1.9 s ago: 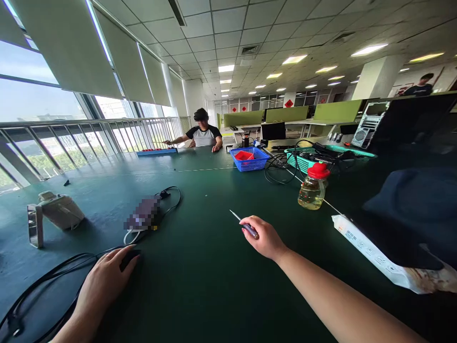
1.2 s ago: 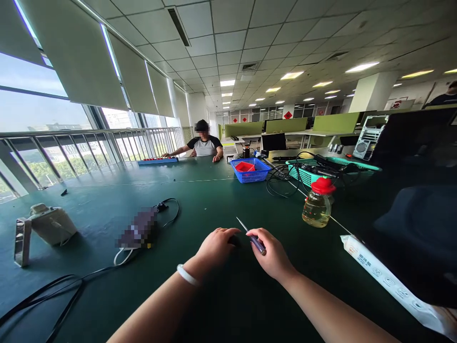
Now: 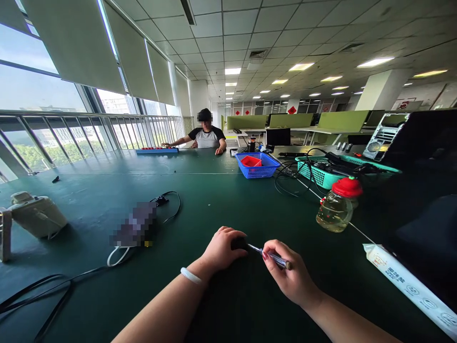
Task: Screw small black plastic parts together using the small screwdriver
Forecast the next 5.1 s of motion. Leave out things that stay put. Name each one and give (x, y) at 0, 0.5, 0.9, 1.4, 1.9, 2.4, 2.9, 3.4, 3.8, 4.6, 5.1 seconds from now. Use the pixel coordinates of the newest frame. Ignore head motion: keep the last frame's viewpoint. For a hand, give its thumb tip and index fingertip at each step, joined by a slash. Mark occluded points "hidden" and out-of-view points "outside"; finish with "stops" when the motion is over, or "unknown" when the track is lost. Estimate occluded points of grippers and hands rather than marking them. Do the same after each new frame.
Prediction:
small screwdriver: (271, 256) (271, 261) (263, 273) (264, 270) (262, 278) (257, 284) (257, 282) (253, 284) (264, 275) (275, 255) (267, 273)
right hand: (264, 252)/(264, 258) (265, 257)/(265, 264) (260, 270)/(260, 276) (261, 269)/(260, 275) (261, 276)/(256, 280) (266, 289)/(257, 291) (265, 287)/(249, 279) (257, 291)/(254, 293) (257, 273)/(259, 278) (269, 248)/(266, 257) (261, 267)/(258, 275)

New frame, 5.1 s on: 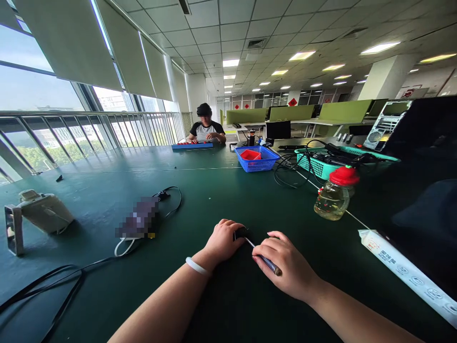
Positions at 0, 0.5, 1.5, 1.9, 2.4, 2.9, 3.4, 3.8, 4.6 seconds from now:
small screwdriver: (264, 257) (267, 251) (264, 257) (264, 257) (265, 258) (266, 254) (267, 248) (278, 237) (265, 258)
right hand: (258, 252)/(255, 259) (261, 247)/(259, 254) (260, 255)/(257, 262) (261, 254)/(258, 261) (262, 253)/(259, 260) (262, 250)/(258, 257) (263, 245)/(260, 251) (272, 233)/(271, 242) (261, 255)/(257, 261)

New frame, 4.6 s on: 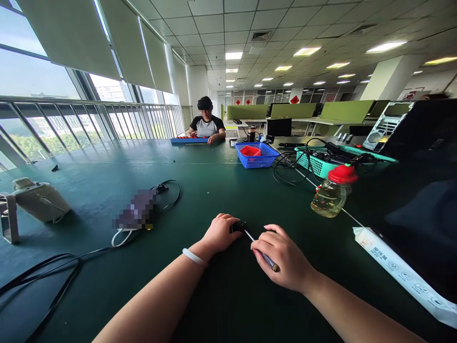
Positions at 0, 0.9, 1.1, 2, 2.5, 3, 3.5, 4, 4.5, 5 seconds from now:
small screwdriver: (261, 252) (269, 238) (268, 233) (269, 229) (270, 228) (279, 232) (269, 236) (266, 240) (275, 224) (271, 228)
right hand: (257, 249)/(253, 255) (262, 235)/(259, 241) (262, 231)/(259, 236) (265, 226)/(262, 224) (270, 218)/(267, 224) (272, 223)/(272, 234) (261, 231)/(261, 240) (259, 235)/(258, 242) (271, 218)/(266, 224) (268, 221)/(264, 228)

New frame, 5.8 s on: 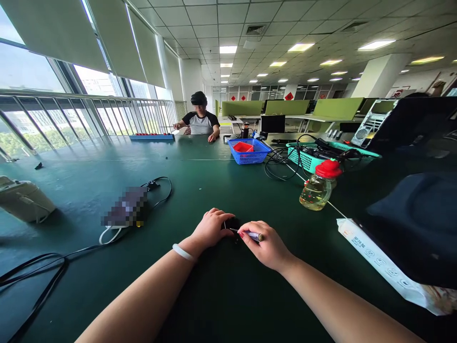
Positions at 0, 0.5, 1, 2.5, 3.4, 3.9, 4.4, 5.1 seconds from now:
small screwdriver: (248, 233) (255, 228) (256, 225) (267, 213) (263, 219) (264, 217) (262, 219) (261, 220)
black plastic housing: (231, 224) (230, 224) (232, 220) (237, 236) (107, 261) (111, 263) stops
flat black plastic cover: hidden hidden hidden hidden (92, 271) (86, 279) hidden hidden
left hand: (234, 232)/(235, 216) (233, 232)/(234, 216) (235, 225)/(237, 213) (243, 241)/(244, 233) (108, 266)/(111, 242) (99, 242)/(102, 231) (104, 245)/(100, 239) (110, 246)/(113, 243)
right hand: (241, 230)/(239, 236) (249, 225)/(246, 229) (250, 222)/(246, 227) (267, 208)/(261, 213) (261, 215)/(256, 218) stops

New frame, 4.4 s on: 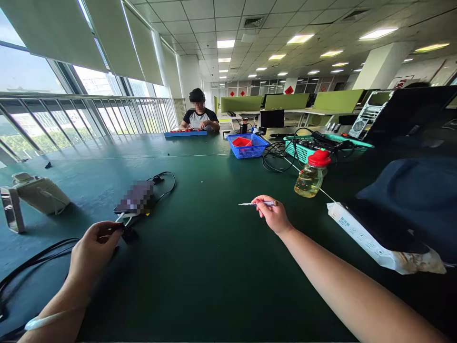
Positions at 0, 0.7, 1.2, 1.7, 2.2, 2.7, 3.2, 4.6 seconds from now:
black plastic housing: (130, 235) (130, 235) (130, 235) (130, 235) (130, 235) (130, 235) (130, 235) (223, 200)
left hand: (120, 228)/(116, 224) (126, 229)/(127, 227) (125, 230)/(127, 220) (126, 232)/(131, 221) (124, 231)/(130, 223) unknown

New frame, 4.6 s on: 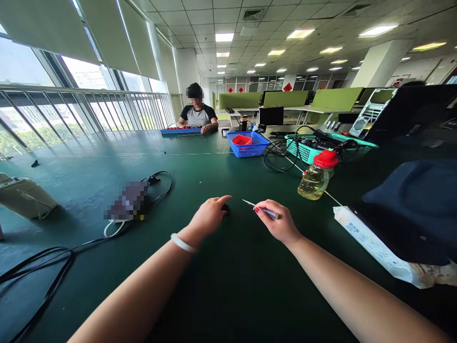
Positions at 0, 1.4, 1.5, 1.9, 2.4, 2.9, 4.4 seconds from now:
small screwdriver: (261, 209) (245, 231) stops
right hand: (255, 210)/(254, 214) (239, 234)/(238, 235) stops

